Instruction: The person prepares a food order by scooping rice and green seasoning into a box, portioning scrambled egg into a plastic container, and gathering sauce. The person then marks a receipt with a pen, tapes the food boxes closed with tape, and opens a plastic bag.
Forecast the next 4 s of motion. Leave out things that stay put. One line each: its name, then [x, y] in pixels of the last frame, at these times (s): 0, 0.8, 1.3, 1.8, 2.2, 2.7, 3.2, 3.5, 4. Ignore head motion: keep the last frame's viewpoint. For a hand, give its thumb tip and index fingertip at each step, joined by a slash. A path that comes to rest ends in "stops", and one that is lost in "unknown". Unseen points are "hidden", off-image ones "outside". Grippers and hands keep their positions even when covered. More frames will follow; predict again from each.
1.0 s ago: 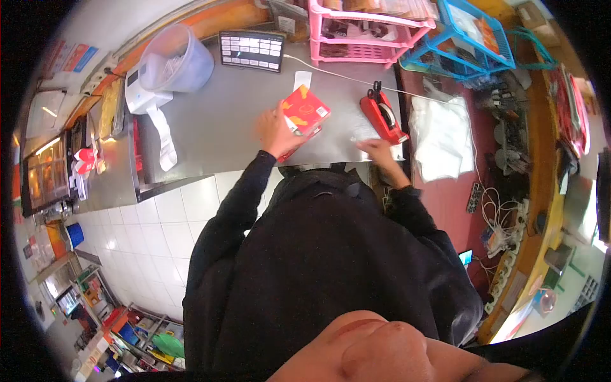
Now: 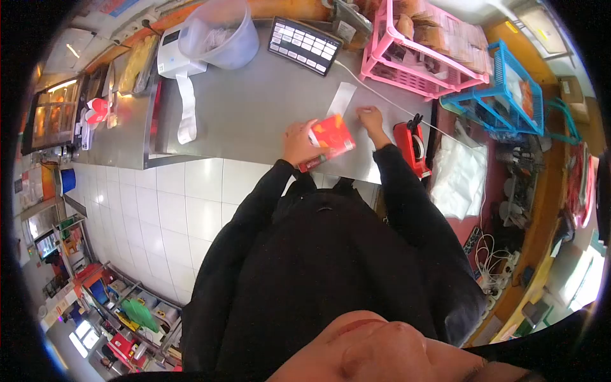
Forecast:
red food box: [327, 140] [323, 138] [329, 138] [330, 138] [329, 137] [326, 137] [323, 139] [338, 123] [348, 124]
white paper receipt: [341, 99] [310, 141] [313, 140] [321, 145] [318, 142] [319, 139] [317, 143] [330, 124] [339, 123]
piece of clear tape: hidden hidden hidden [427, 176] [418, 195] hidden hidden hidden hidden
left hand: [328, 153]/[314, 120] [310, 140]/[308, 133] [319, 155]/[317, 133] [326, 158]/[320, 124] [320, 164]/[318, 126] [318, 162]/[303, 119] [307, 145]/[305, 139] [306, 119]/[308, 117] [312, 141]/[305, 131]
right hand: [354, 109]/[360, 109] [325, 127]/[332, 126] [391, 130]/[394, 128] [428, 175]/[428, 181] [414, 190]/[419, 193] [314, 147]/[328, 138] [397, 162]/[397, 165] [467, 182]/[465, 179] [471, 177]/[469, 176]

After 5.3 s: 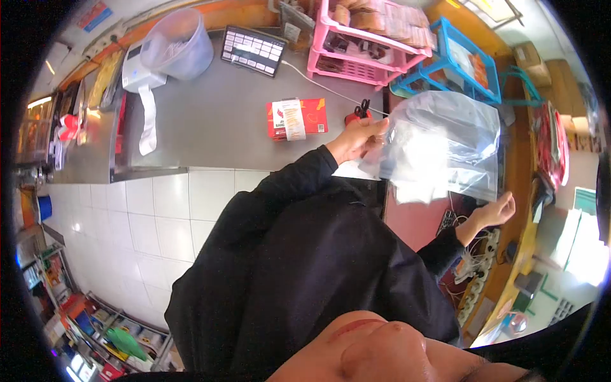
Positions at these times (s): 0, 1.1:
clear plastic bag: [441, 145] [377, 118]
left hand: [383, 124]/[383, 129] [321, 89]/[322, 88]
right hand: [507, 191]/[506, 191] [414, 155]/[432, 139]

